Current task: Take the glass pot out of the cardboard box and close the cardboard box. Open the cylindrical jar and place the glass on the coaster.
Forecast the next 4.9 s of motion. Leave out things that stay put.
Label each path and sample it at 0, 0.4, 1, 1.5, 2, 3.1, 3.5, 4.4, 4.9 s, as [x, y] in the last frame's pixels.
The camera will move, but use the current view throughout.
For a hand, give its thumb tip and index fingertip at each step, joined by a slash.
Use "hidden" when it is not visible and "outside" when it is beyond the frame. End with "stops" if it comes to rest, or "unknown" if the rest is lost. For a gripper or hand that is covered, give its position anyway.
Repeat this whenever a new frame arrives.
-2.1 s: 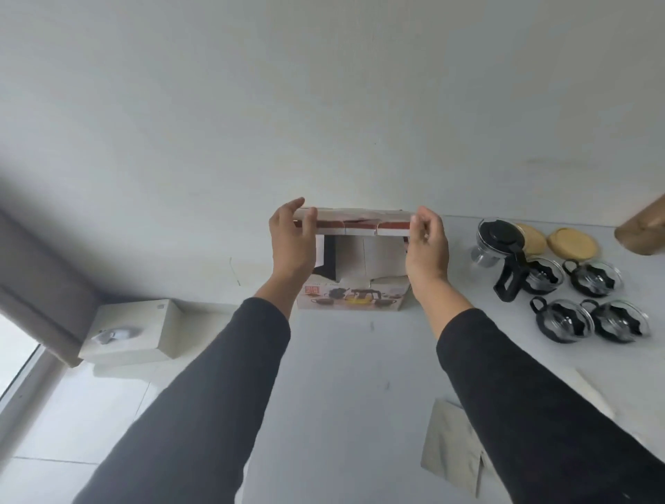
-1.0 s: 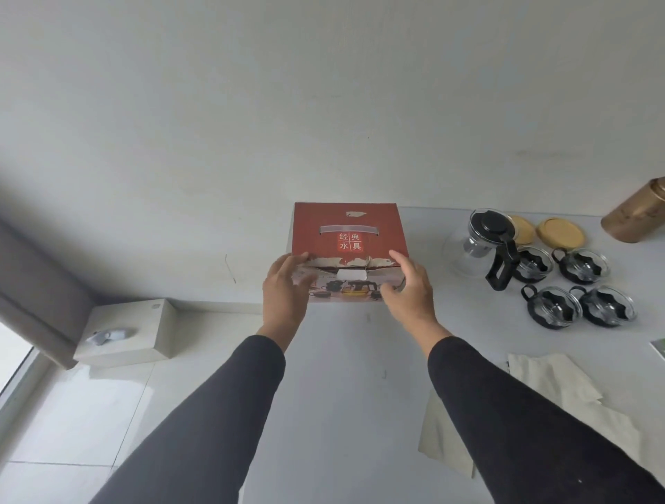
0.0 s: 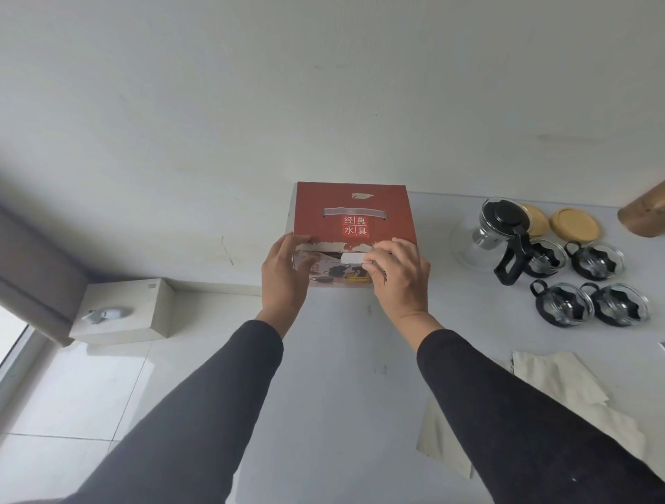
red cardboard box: [353, 233] [352, 232] [350, 191] [349, 194] [330, 189] stops
round bronze jar lid: outside outside outside outside outside outside outside outside [631, 272]
left hand: [313, 256]/[311, 239] [312, 255]/[311, 241] [307, 194]/[308, 182] [308, 198]/[309, 184] [403, 179]/[397, 153] outside outside [657, 237]/[628, 214] [624, 264]/[623, 242]
right hand: [367, 261]/[367, 264] [366, 253]/[381, 239] [367, 198]/[385, 176] [366, 205]/[381, 185] [467, 192]/[498, 162] outside outside outside [655, 278]/outside

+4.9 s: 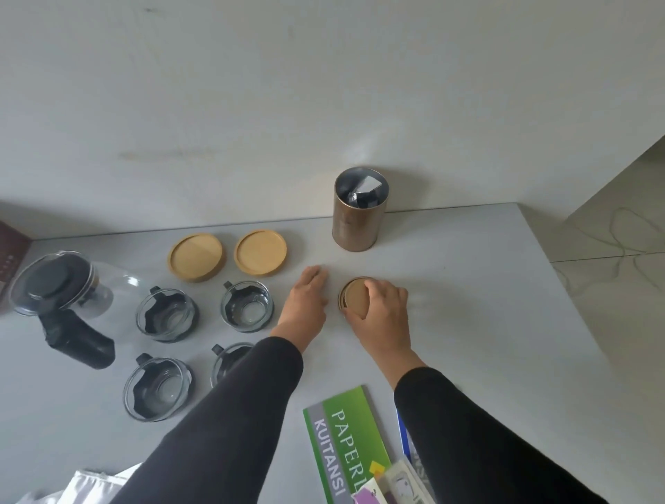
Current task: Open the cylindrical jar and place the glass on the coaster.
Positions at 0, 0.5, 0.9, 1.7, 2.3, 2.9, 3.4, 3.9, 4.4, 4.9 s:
glass cup with black handle: [247, 306] [247, 306] [247, 306] [247, 306] [245, 307] [288, 332] [306, 364] [293, 369] [293, 369] hidden
round wooden coaster: [261, 251] [261, 251] [261, 251] [261, 251] [261, 251] [261, 251] [261, 251] [261, 251] [252, 249] [260, 294]
left hand: [316, 298]/[322, 268] [301, 296]/[305, 270] [140, 397]/[157, 353] [188, 345]/[174, 294] [246, 359]/[206, 282] [264, 382]/[214, 301] [268, 406]/[237, 330] [261, 412]/[196, 343] [263, 411]/[192, 341] [262, 412]/[189, 345]
right hand: [343, 314]/[366, 289] [335, 311]/[367, 278] [214, 431]/[252, 395] [220, 310]/[254, 274] [226, 291]/[256, 272] [307, 309]/[313, 315] [327, 339]/[322, 348] [260, 282]/[277, 253] [236, 269]/[266, 233] [240, 314]/[280, 272]

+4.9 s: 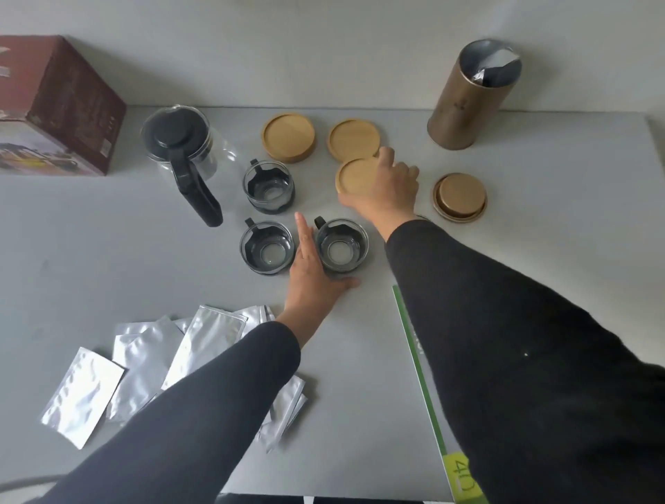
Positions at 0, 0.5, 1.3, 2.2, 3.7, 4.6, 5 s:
glass cup with black handle: hidden hidden [408, 238] [355, 125] [359, 132] stops
glass cup with black handle: [342, 245] [342, 245] [342, 245] [342, 245] [356, 205] [353, 188] [372, 184]
round wooden coaster: [359, 179] [354, 198] [357, 208] stops
left hand: [359, 281]/[297, 214] [358, 282]/[297, 216] [357, 302]/[312, 257] [362, 281]/[308, 257] [351, 302]/[302, 275] [339, 301]/[308, 280] [222, 255]/[196, 236]
right hand: [343, 193]/[382, 157] [340, 210]/[378, 171] [383, 254]/[425, 210] [333, 145]/[371, 99] [337, 232]/[370, 178] [329, 189]/[361, 128] [275, 171]/[298, 120]

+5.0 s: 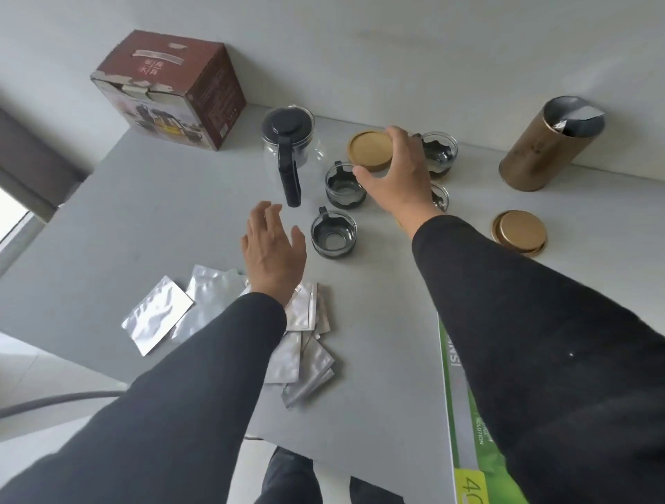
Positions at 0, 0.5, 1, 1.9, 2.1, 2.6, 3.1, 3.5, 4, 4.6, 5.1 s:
glass cup with black handle: [344, 184] [344, 184] [342, 180] [392, 272] [394, 268] [381, 275] [381, 275] [381, 275] [381, 275] [381, 275] [399, 262]
round wooden coaster: [370, 150] [370, 150] [370, 150] [370, 150] [370, 150] [370, 150] [362, 148] [356, 147] [351, 184] [358, 195] [358, 195]
left hand: [294, 226]/[277, 206] [276, 205]/[253, 191] [276, 207]/[251, 193] [293, 238]/[270, 216] [298, 241]/[275, 218] [310, 232]/[267, 209] [309, 226]/[277, 205] [303, 224]/[273, 204] [304, 220]/[272, 200] [306, 226]/[277, 202] [302, 248]/[286, 219]
right hand: [357, 166]/[386, 130] [328, 153]/[360, 127] [321, 189]/[350, 155] [364, 281]/[405, 246] [366, 274]/[409, 241] [362, 196]/[393, 170] [341, 158]/[375, 140] [337, 154]/[374, 136] [327, 189]/[371, 169] [354, 181]/[387, 165] [368, 272]/[421, 240]

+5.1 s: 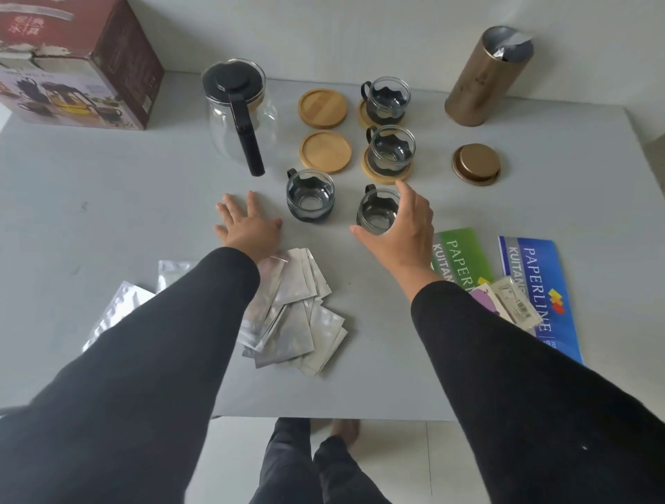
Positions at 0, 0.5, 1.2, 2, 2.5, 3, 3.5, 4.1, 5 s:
glass cup with black handle: [379, 211] [385, 190] [326, 103] stops
glass cup with black handle: [311, 194] [311, 194] [311, 194] [311, 194] [304, 192] [324, 143] [321, 134] [321, 137] [326, 142]
left hand: [275, 219]/[248, 192] [283, 219]/[250, 193] [292, 205]/[236, 179] [286, 203]/[231, 177] [281, 206]/[244, 180] [286, 205]/[246, 178] [285, 204]/[247, 179] [284, 204]/[246, 178] [277, 198]/[251, 178]
right hand: [354, 225]/[399, 182] [363, 205]/[407, 163] [301, 111]/[337, 73] [301, 93]/[327, 63] [278, 202]/[309, 163] [303, 151]/[327, 117] [300, 141]/[322, 102] [298, 147]/[323, 107] [309, 124]/[342, 82]

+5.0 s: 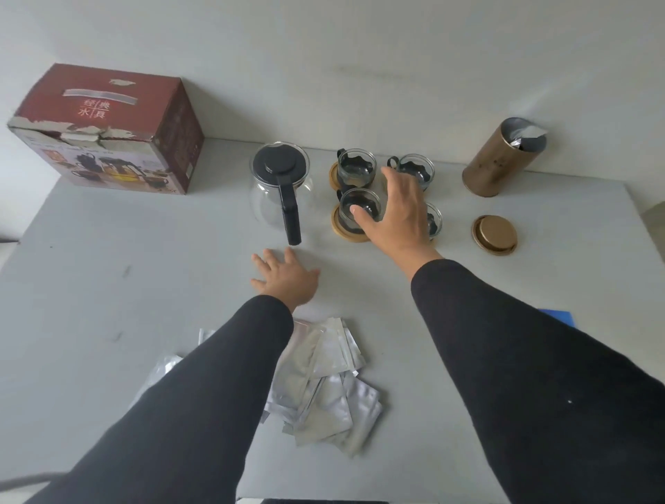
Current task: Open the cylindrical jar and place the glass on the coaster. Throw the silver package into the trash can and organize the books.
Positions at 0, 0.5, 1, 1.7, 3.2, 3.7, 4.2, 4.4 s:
bunch of silver foil packets: [306, 379] [306, 379] [306, 379] [277, 371] [257, 374] [246, 378] [251, 373] [287, 372]
left hand: [316, 267]/[288, 245] [360, 289]/[341, 261] [306, 351]/[271, 320] [291, 400]/[247, 344] [249, 390]/[210, 354] [229, 381]/[208, 360] [237, 377]/[219, 349] [276, 375]/[256, 345]
right hand: [354, 206]/[385, 169] [386, 243]/[418, 212] [375, 339]/[403, 299] [298, 385]/[352, 333] [256, 384]/[298, 356] [236, 382]/[287, 346] [242, 378]/[294, 349] [281, 381]/[340, 349]

